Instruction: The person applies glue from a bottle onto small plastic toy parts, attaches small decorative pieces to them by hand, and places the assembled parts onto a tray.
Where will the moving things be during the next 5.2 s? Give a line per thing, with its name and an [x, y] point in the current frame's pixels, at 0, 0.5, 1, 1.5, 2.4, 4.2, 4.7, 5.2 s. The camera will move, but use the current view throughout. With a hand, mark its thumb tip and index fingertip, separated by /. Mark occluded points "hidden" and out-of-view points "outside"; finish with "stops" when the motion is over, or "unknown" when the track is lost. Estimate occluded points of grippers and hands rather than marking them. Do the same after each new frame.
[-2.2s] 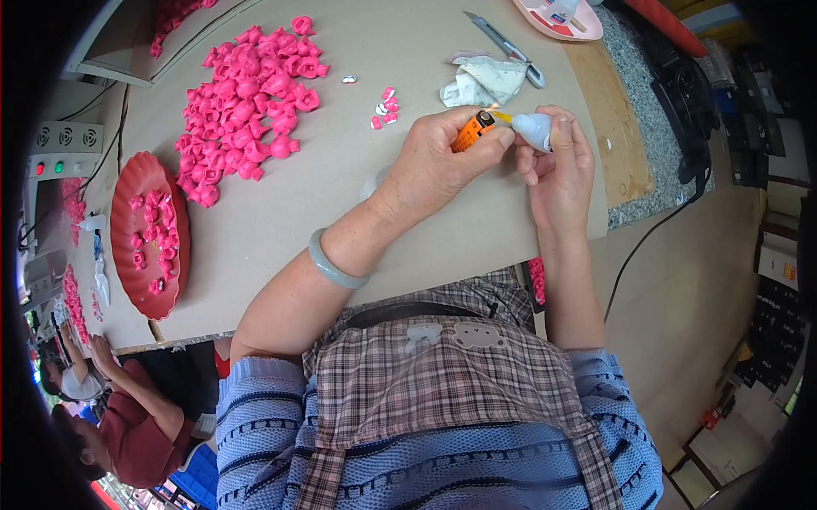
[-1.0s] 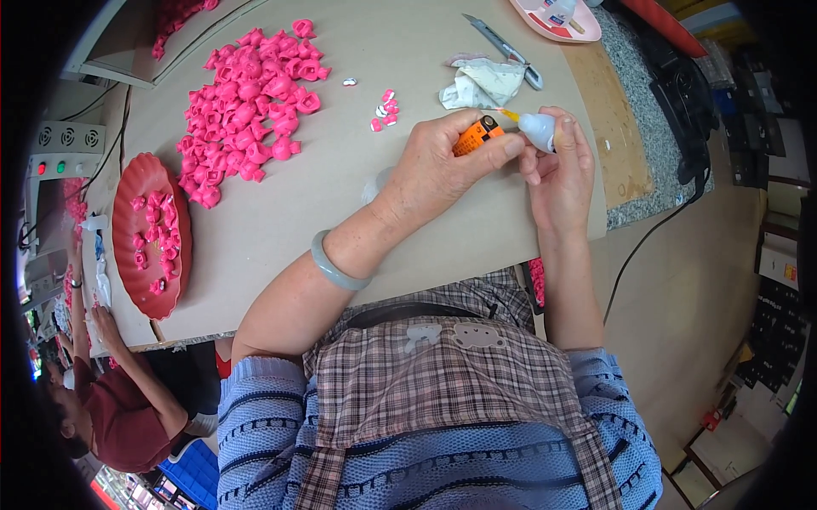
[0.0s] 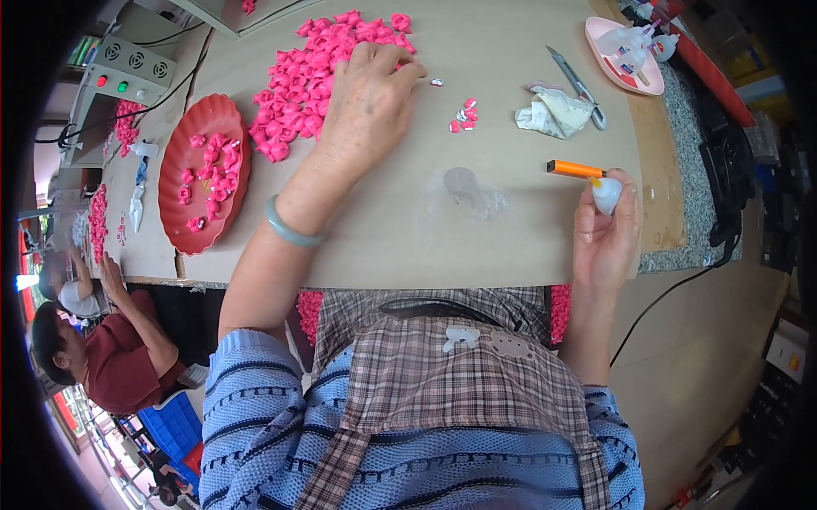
glue bottle with yellow nozzle: [606, 194] [564, 188] [513, 181] [472, 216] [477, 222] [480, 219] [482, 216] [486, 214]
pink plastic toy body: [401, 101] [407, 116] [395, 199] [381, 218] [396, 220] hidden [403, 218] [404, 218]
left hand: [401, 88]/[417, 74] [407, 106]/[425, 91] [387, 192]/[405, 170] [366, 216]/[390, 195] [388, 220]/[404, 197] unknown
right hand: [640, 188]/[611, 173] [596, 173]/[568, 166] [543, 164]/[517, 158] [502, 194]/[481, 184] [495, 219]/[495, 185] [495, 220]/[499, 189] [498, 214]/[499, 187] [502, 211]/[503, 184]

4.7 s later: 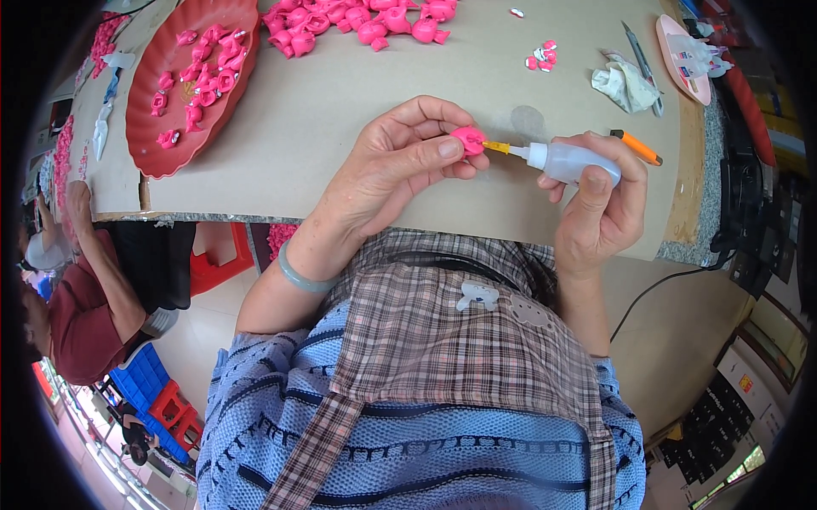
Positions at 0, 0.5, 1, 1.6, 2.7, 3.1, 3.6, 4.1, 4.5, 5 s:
glue bottle with yellow nozzle: [568, 162] [570, 160] [568, 165] [565, 164] [568, 77] [555, 66] [566, 129] [564, 165] [548, 172] [541, 182]
pink plastic toy body: [468, 142] [469, 142] [468, 134] [468, 136] [463, 138] [462, 139] [468, 139] [481, 154] [484, 158] [484, 160]
small white toy face piece: hidden hidden hidden hidden hidden hidden [523, 129] [513, 154] [500, 159] [501, 162]
left hand: [454, 141]/[469, 121] [455, 138]/[471, 121] [459, 143]/[466, 109] [461, 149]/[467, 110] [447, 129]/[470, 118] [455, 138]/[478, 124] [463, 136]/[483, 120] [481, 148]/[495, 136] [485, 156]/[496, 143] [488, 155]/[494, 147]
right hand: [592, 164]/[592, 135] [595, 162]/[594, 134] [586, 169]/[591, 142] [584, 165]/[586, 136] [558, 76]/[553, 50] [545, 65]/[539, 53] [531, 125]/[521, 114] [518, 165]/[517, 138] [504, 170]/[508, 144] [500, 174]/[499, 150]

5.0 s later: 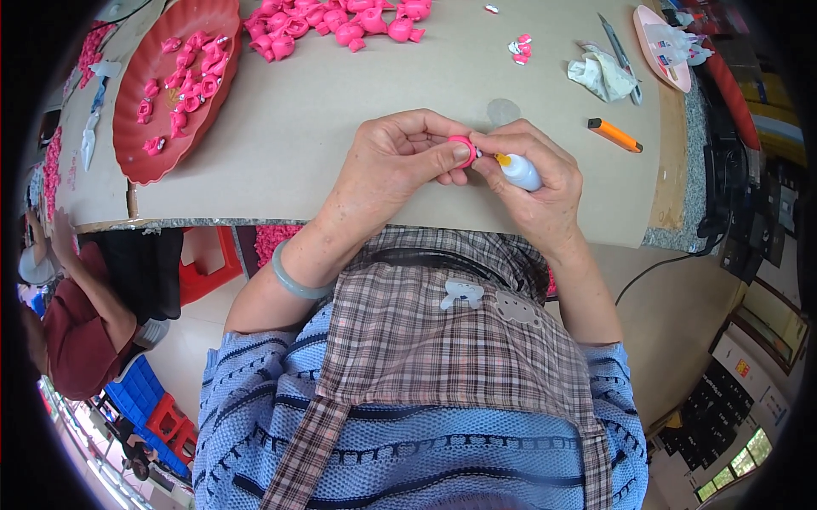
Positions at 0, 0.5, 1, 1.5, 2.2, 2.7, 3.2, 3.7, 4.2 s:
glue bottle with yellow nozzle: [520, 171] [522, 172] [508, 186] [506, 190] [504, 186] [528, 156] [515, 156] [509, 155] [518, 152]
pink plastic toy body: [462, 152] [462, 152] [463, 154] [463, 156] [462, 152] [427, 127] [267, 72] hidden hidden
small white toy face piece: [479, 153] [480, 153] [476, 152] [474, 153] [473, 147] [433, 120] [274, 65] hidden hidden
left hand: [465, 147]/[472, 139] [467, 150]/[473, 139] [467, 152]/[474, 142] [467, 153]/[472, 142] [465, 150]/[470, 139] [417, 116]/[446, 104] [249, 66]/[270, 47] [352, 33]/[357, 3] [385, 32]/[379, 3]
right hand: [479, 165]/[476, 141] [492, 165]/[483, 141] [482, 168]/[489, 147] [477, 168]/[485, 147] [476, 163]/[485, 145] [489, 144]/[491, 121] [483, 147]/[481, 129] stops

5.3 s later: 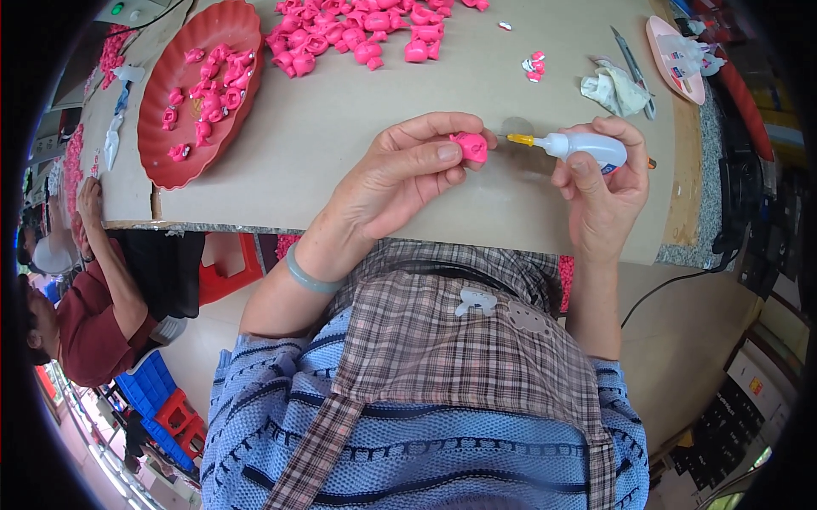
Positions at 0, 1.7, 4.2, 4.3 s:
glue bottle with yellow nozzle: [582, 149] [576, 171] stops
right hand: [571, 152]/[592, 118] [585, 175]/[599, 130] [575, 175]/[596, 134] [573, 174]/[594, 133]

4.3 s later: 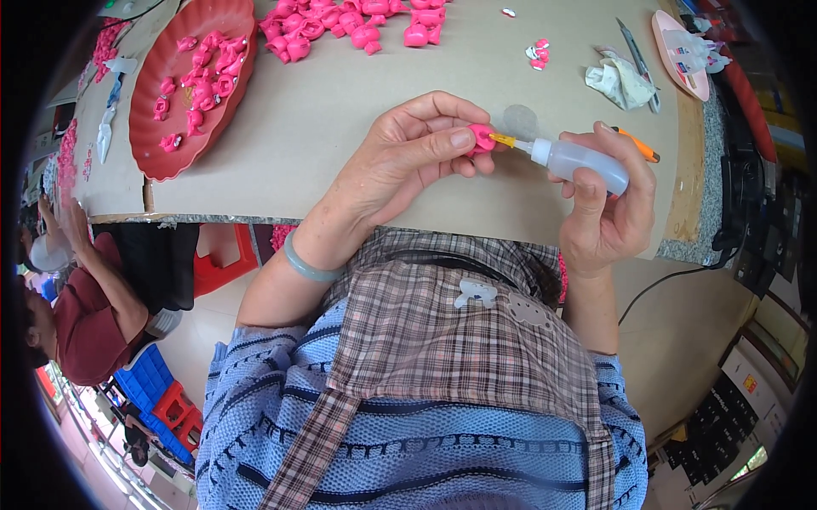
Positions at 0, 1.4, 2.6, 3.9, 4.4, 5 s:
glue bottle with yellow nozzle: [578, 163] [562, 80] [578, 105] [565, 150] [549, 164] [548, 172]
pink plastic toy body: [480, 139] [478, 134] [481, 134] [484, 144] [488, 149] [493, 156]
small white toy face piece: hidden [540, 73] [536, 105] [520, 139] [505, 148] [507, 158]
left hand: [465, 129]/[484, 118] [464, 135]/[489, 117] [472, 136]/[496, 120] [482, 138]/[496, 124] [487, 142]/[499, 132] [492, 149]/[497, 141]
right hand: [581, 164]/[602, 123] [549, 81]/[551, 64] [542, 104]/[534, 98] [520, 151]/[525, 126] [508, 158]/[515, 132] [500, 167]/[506, 145]

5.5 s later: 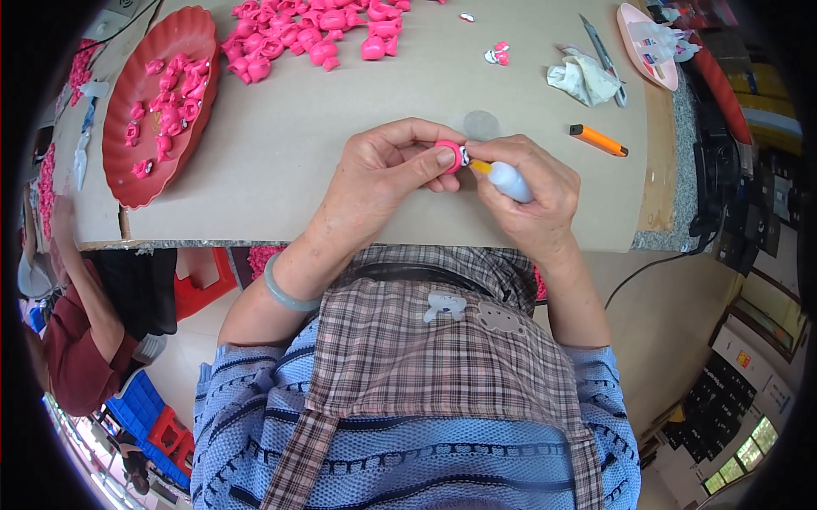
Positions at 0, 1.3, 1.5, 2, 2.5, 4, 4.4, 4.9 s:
glue bottle with yellow nozzle: [508, 180] [491, 195] [489, 197] [492, 197] [491, 186] [510, 171] [513, 168] [543, 144]
pink plastic toy body: [377, 48] [377, 48] [377, 48] [377, 48] [377, 48] [385, 50] [402, 87] [408, 127]
left hand: [454, 152]/[465, 141] [455, 164]/[461, 147] [453, 161]/[461, 144] [453, 165]/[458, 148] [448, 155]/[454, 138] [379, 60]/[377, 42] [401, 93]/[406, 72] [413, 106]/[435, 109]
right hand: [475, 167]/[479, 145] [467, 170]/[477, 155] [467, 170]/[477, 155] [468, 176]/[476, 159] [466, 169]/[471, 147] [483, 160]/[483, 138] [484, 158]/[486, 136] [503, 138]/[506, 112]

